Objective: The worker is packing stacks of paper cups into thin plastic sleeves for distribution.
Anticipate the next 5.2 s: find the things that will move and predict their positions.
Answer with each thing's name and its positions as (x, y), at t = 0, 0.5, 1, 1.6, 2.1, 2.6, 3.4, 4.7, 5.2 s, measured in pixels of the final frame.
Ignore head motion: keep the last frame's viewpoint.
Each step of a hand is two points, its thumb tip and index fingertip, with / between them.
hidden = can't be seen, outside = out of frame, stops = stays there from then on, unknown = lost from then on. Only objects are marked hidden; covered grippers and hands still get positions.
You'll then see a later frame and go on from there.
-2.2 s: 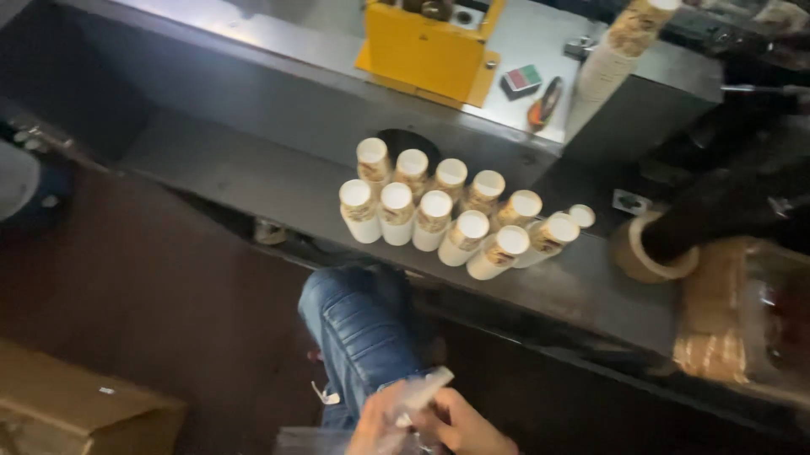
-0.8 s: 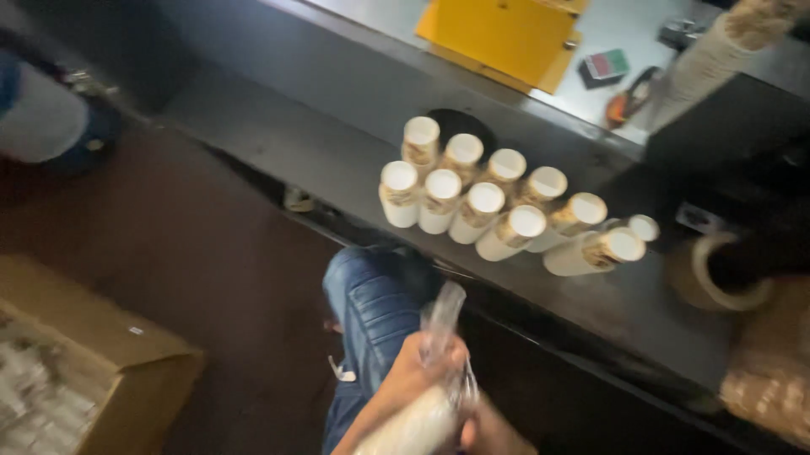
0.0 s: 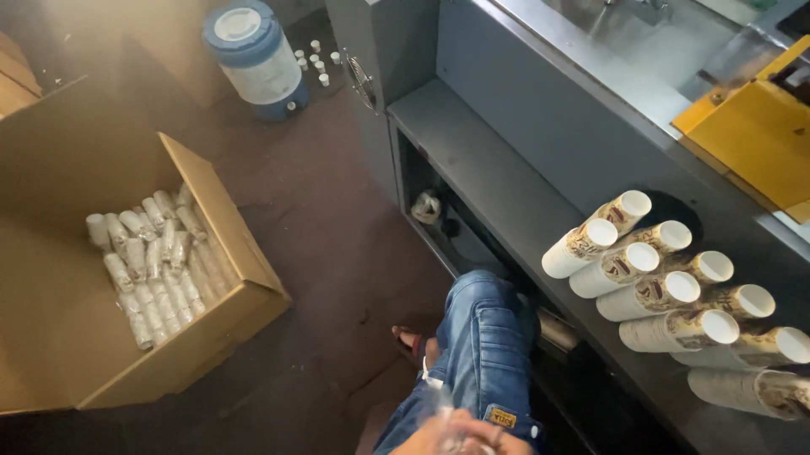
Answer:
stack of printed paper cups: (272, 297) (155, 230) (155, 230) (155, 230) (155, 230) hidden hidden hidden hidden
stack of printed paper cups: (749, 391) (749, 391) (749, 391) (749, 391) (749, 391) (749, 391) (749, 391) outside hidden
clear plastic sleeve: (449, 430) (155, 230) (155, 230) (155, 230) (155, 230) hidden hidden hidden hidden
clear plastic sleeve: hidden (295, 362) (499, 425) (494, 430) (451, 395) (473, 441) (764, 436) (479, 439) hidden
left hand: (472, 430)/(489, 416) (314, 352)/(323, 335) (499, 437)/(511, 413) (497, 408)/(508, 435) (509, 406)/(512, 416) (506, 429)/(497, 445) (793, 419)/(791, 416) (481, 442)/(491, 441) unknown
right hand: (484, 428)/(483, 409) (474, 420)/(483, 391) (515, 439)/(515, 447) (536, 426)/(531, 424) (533, 409)/(522, 396) (515, 453)/outside outside (559, 414)/(539, 402) (489, 440)/(483, 405)

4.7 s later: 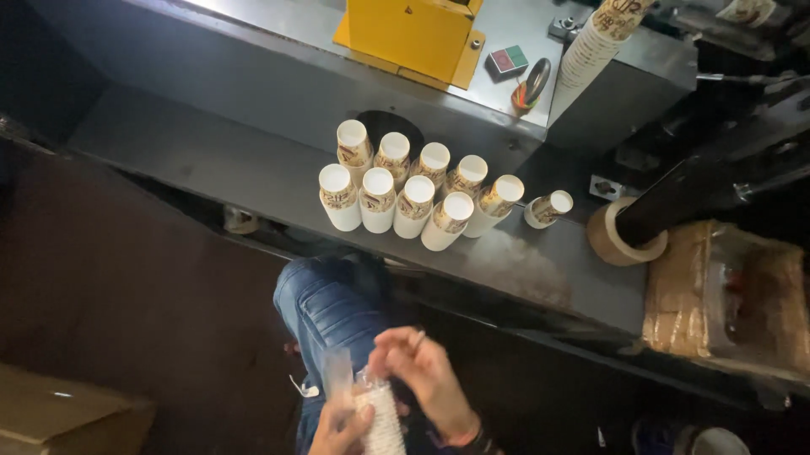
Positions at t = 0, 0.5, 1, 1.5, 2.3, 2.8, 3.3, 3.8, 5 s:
stack of printed paper cups: (447, 221) (447, 221) (447, 221) (447, 221) (447, 221) (447, 221) (447, 221) (447, 221) (393, 437)
clear plastic sleeve: hidden hidden hidden (355, 415) (354, 385) (350, 405) (368, 418) (419, 333) (394, 422)
right hand: (390, 357)/(374, 356) (339, 433)/(329, 398) (364, 388)/(359, 361) (368, 392)/(376, 394) (385, 367)/(376, 371) (374, 377)/(359, 360) (382, 407)/(386, 415) (460, 305)/(455, 302) (406, 408)/(373, 404)

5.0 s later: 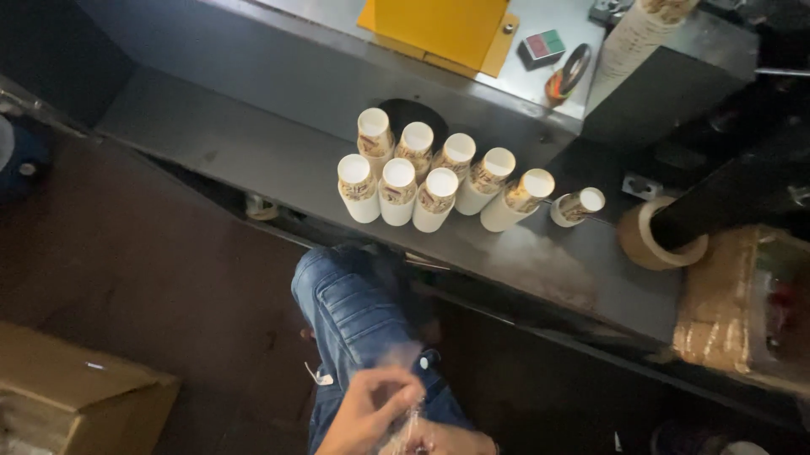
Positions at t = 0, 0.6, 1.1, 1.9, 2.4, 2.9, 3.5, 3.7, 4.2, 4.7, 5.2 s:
stack of printed paper cups: (400, 444) (404, 427) (321, 452) hidden hidden hidden hidden hidden hidden hidden hidden
clear plastic sleeve: (402, 427) (394, 419) (301, 434) hidden hidden hidden hidden hidden hidden hidden hidden
clear plastic sleeve: hidden hidden hidden (387, 375) (319, 380) (342, 380) (350, 380) (364, 377) (369, 408) (386, 415) (379, 401)
left hand: (412, 390)/(416, 391) (390, 422)/(403, 399) outside/(354, 438) (400, 400)/(378, 355) (329, 391)/(357, 385) (344, 389)/(364, 393) (354, 393)/(375, 399) (367, 396)/(386, 401) (358, 389)/(377, 384) (379, 394)/(404, 410) (364, 389)/(369, 389)
right hand: (413, 416)/(381, 408) (405, 385)/(403, 394) (336, 436)/(336, 412) (377, 392)/(379, 388) (371, 430)/(365, 407) (364, 439)/(362, 416) (379, 441)/(377, 411) (381, 429)/(384, 413) (373, 425)/(375, 369) (388, 380)/(386, 387) (393, 374)/(385, 366)

